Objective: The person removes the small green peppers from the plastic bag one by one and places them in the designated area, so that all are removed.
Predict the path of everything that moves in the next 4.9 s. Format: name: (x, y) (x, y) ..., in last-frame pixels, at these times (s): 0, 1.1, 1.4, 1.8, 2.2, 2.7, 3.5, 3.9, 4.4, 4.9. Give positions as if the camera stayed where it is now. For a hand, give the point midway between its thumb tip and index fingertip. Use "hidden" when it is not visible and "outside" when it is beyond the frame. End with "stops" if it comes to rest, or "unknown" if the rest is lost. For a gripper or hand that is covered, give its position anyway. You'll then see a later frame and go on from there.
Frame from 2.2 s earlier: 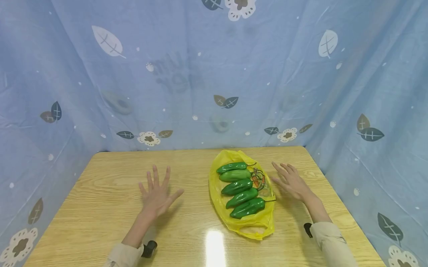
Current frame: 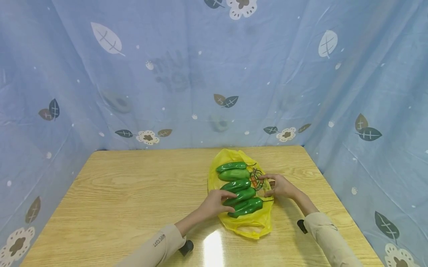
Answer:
dark green pepper: (245, 207) (247, 208) (247, 209) (245, 207) (246, 205) (243, 203) (231, 221) (221, 230) (206, 215) (199, 194)
left hand: (238, 206) (243, 212) (242, 213) (241, 210) (245, 207) (242, 207) (226, 223) (216, 231) (201, 216) (193, 195)

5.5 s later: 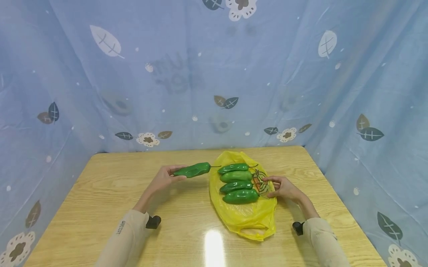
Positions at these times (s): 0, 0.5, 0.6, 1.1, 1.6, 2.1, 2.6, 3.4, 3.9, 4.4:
dark green pepper: (192, 171) (189, 161) (188, 161) (187, 160) (185, 163) (183, 166) stops
left hand: (188, 173) (185, 163) (184, 163) (183, 163) (181, 165) (180, 168) (178, 167) (173, 162) (177, 166) (193, 175)

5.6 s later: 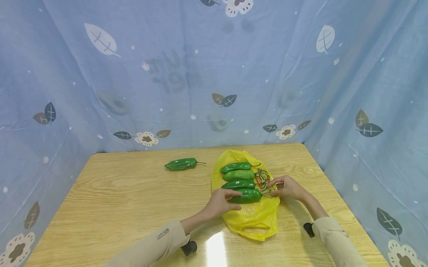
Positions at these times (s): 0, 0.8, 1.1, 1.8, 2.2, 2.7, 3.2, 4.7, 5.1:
dark green pepper: (243, 196) (244, 197) (245, 198) (245, 194) (242, 202) (239, 214) (235, 224) (203, 225) (192, 204)
left hand: (244, 202) (241, 198) (242, 200) (243, 198) (238, 206) (235, 217) (229, 227) (197, 229) (186, 208)

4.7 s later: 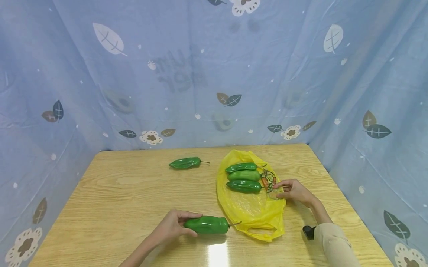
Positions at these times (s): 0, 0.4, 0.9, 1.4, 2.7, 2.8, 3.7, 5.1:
dark green pepper: (207, 225) (196, 203) (189, 187) (183, 179) (183, 177) (183, 177) (184, 173) (184, 173)
left hand: (200, 228) (190, 207) (183, 188) (178, 180) (179, 179) (179, 178) (171, 175) (199, 206)

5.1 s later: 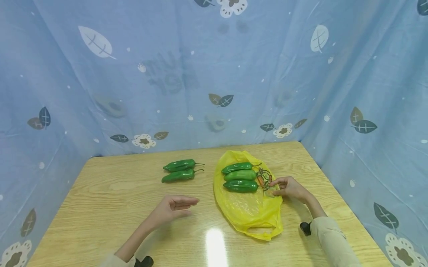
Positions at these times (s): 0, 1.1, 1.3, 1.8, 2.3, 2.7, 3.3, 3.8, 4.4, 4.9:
dark green pepper: (241, 185) (241, 185) (241, 185) (241, 185) (241, 186) (243, 187) (244, 188) (241, 187) (238, 215) (231, 243)
left hand: (195, 209) (245, 213) (244, 203) (242, 189) (239, 187) (239, 186) (241, 188) (236, 189) (232, 219) (227, 245)

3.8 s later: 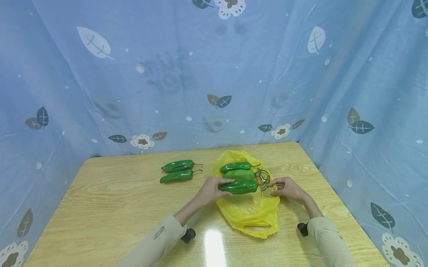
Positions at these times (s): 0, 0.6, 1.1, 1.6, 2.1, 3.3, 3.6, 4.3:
dark green pepper: (239, 187) (236, 215) (229, 243) (217, 251) (202, 240) (181, 192) stops
left hand: (235, 190) (230, 219) (225, 245) (213, 253) (196, 243) (176, 194) stops

